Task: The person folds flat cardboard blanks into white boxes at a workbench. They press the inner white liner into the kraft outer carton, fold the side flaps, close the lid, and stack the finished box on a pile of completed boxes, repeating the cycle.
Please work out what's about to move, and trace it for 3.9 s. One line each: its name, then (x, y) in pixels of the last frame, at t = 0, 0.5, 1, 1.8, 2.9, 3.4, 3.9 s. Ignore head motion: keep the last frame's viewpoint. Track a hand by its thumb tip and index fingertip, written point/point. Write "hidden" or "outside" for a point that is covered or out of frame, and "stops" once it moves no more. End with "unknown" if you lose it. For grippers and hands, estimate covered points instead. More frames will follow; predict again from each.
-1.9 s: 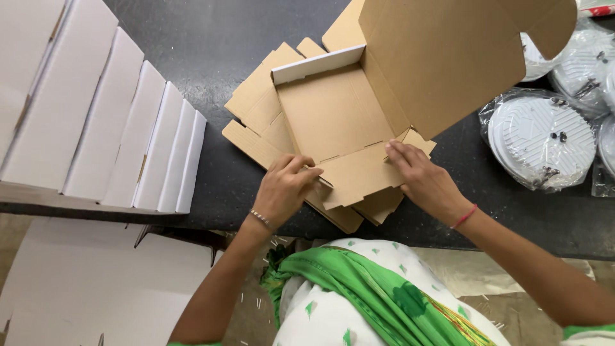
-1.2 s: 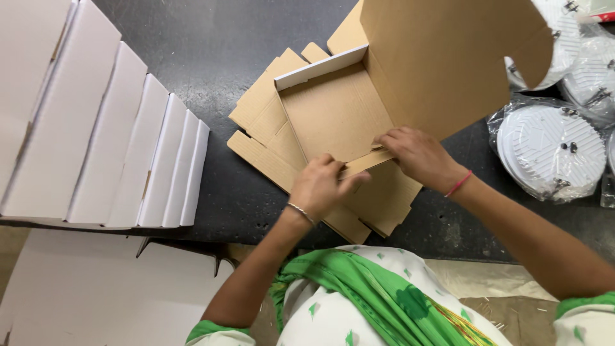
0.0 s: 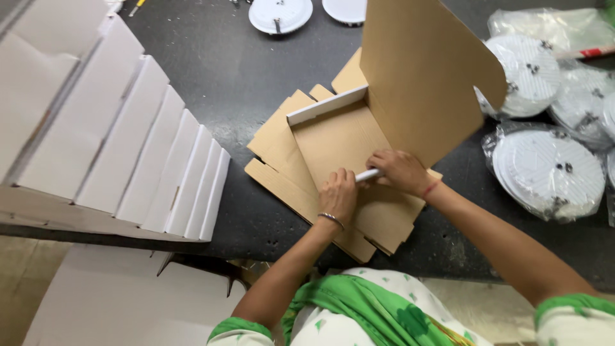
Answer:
white and kraft cardboard box: (357, 133) (357, 144) (355, 144) (361, 146) (365, 145) (361, 170) (363, 160)
round white light in plastic wrap: (548, 173) (548, 173) (547, 170) (371, 154) (363, 166) hidden hidden
left hand: (353, 180)/(348, 180) (408, 205)/(398, 160) (357, 205)/(367, 197) (303, 194)/(303, 183) (329, 101)/(307, 69) (304, 174)/(316, 169) (323, 212)/(322, 176)
right hand: (368, 179)/(373, 168) (436, 155)/(449, 135) (539, 218)/(545, 191) (395, 187)/(388, 162) (419, 103)/(430, 69) (426, 185)/(408, 166) (419, 208)/(411, 172)

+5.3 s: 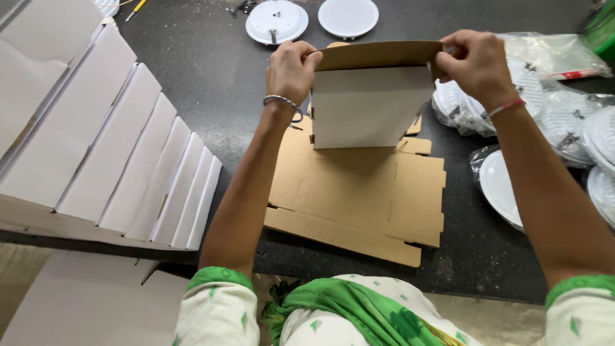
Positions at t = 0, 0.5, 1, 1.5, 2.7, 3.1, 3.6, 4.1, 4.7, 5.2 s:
white and kraft cardboard box: (370, 98) (371, 96) (374, 97) (374, 96) (366, 108) (371, 114) (360, 174) (343, 205) (82, 90) hidden
left hand: (318, 52)/(313, 56) (320, 51)/(315, 49) (322, 49)/(319, 49) (321, 68)/(320, 59) (302, 127)/(315, 80) (297, 153)/(314, 98) (282, 272)/(288, 254) (250, 205)/(255, 209) (269, 230)/(258, 209) (252, 256)/(249, 239)
right hand: (440, 54)/(439, 45) (442, 59)/(440, 47) (448, 64)/(443, 52) (443, 67)/(441, 54) (397, 189)/(387, 179) (395, 180)/(387, 187) (414, 178)/(394, 176) (402, 201)/(383, 192) (155, 44)/(141, 29) unknown

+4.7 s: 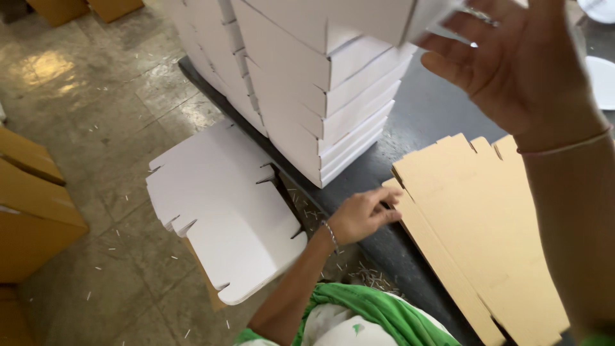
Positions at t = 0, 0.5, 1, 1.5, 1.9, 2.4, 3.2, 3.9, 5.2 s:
white and kraft cardboard box: (476, 226) (476, 226) (476, 226) (477, 222) (488, 230) (505, 238) (522, 236) (509, 232) (511, 250)
left hand: (401, 216)/(398, 194) (369, 225)/(370, 211) (363, 202)/(366, 191) (381, 222)/(378, 215) (390, 176)/(389, 163) (393, 210)/(384, 193) (433, 240)/(441, 216) (483, 174)/(461, 178) (477, 146)/(482, 160)

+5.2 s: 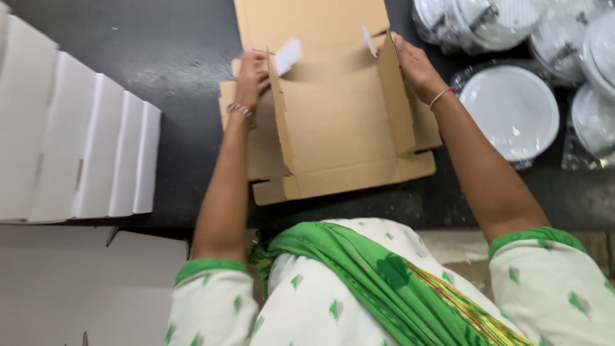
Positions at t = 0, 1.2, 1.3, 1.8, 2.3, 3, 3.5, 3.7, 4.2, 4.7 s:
white and kraft cardboard box: (338, 120) (332, 117) (335, 114) (336, 111) (347, 114) (342, 119) (363, 103) (366, 95) (353, 104) (340, 110)
left hand: (248, 44)/(267, 51) (294, 176)/(294, 154) (241, 139)/(245, 129) (247, 44)/(277, 55) (276, 84)/(266, 78) (290, 102)/(264, 78) (336, 165)/(325, 134) (337, 150)/(334, 136) (315, 144)/(312, 136) (307, 158)/(310, 158)
right hand: (396, 37)/(381, 56) (363, 174)/(349, 168) (362, 170)/(353, 166) (360, 168)/(353, 165) (349, 181)/(315, 166) (323, 189)/(333, 163) (367, 173)/(355, 155) (363, 163)/(365, 154) (331, 177)/(342, 164) (418, 140)/(403, 137)

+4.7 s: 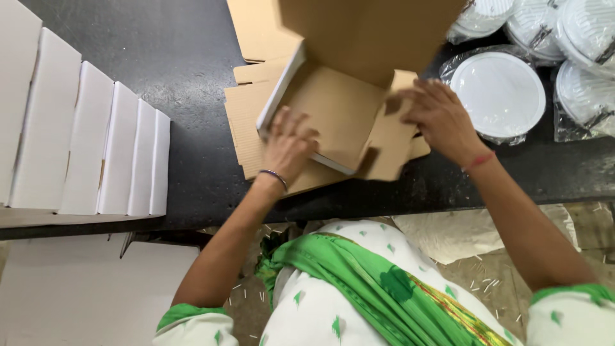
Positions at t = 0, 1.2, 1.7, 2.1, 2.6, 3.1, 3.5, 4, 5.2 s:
white and kraft cardboard box: (341, 101) (339, 82) (335, 87) (333, 93) (329, 94) (354, 94) (338, 99) (354, 98) (354, 128)
round white light in plastic wrap: (497, 95) (497, 95) (497, 95) (497, 95) (496, 94) (545, 101) (399, 114) (351, 119) hidden
left hand: (313, 150)/(316, 151) (347, 129)/(338, 119) (356, 130)/(337, 136) (362, 131)/(345, 139) (350, 145)/(344, 141) (388, 163)/(379, 115) (354, 171)/(351, 159) (287, 97)/(257, 74) (314, 191)/(311, 145)
right hand: (418, 122)/(403, 120) (385, 119)/(363, 103) (359, 131)/(366, 121) (372, 131)/(367, 117) (451, 125)/(470, 99) (599, 93)/(592, 92) (455, 113)/(454, 93) (408, 87)/(406, 86) (414, 176)/(403, 128)

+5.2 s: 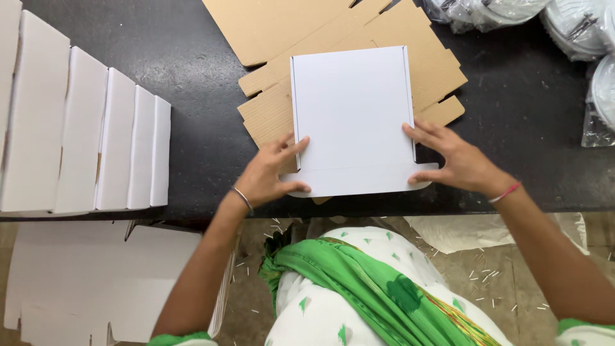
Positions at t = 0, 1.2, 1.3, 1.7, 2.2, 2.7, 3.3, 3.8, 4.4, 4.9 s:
white and kraft cardboard box: (354, 123) (351, 17) (352, 15) (354, 14) (352, 28) (351, 28) (344, 40) (358, 62) (375, 112) (360, 117)
left hand: (307, 189)/(307, 141) outside outside outside (287, 30)/outside (279, 49)/outside (265, 37)/outside (253, 144)/(279, 79) (281, 127)/(288, 121) (262, 135)/(267, 138)
right hand: (413, 178)/(405, 128) outside outside outside (429, 27)/outside (400, 60)/(415, 35) (428, 94)/(430, 82) (449, 71)/(399, 96) (437, 104)/(423, 106) (408, 101)/(393, 98)

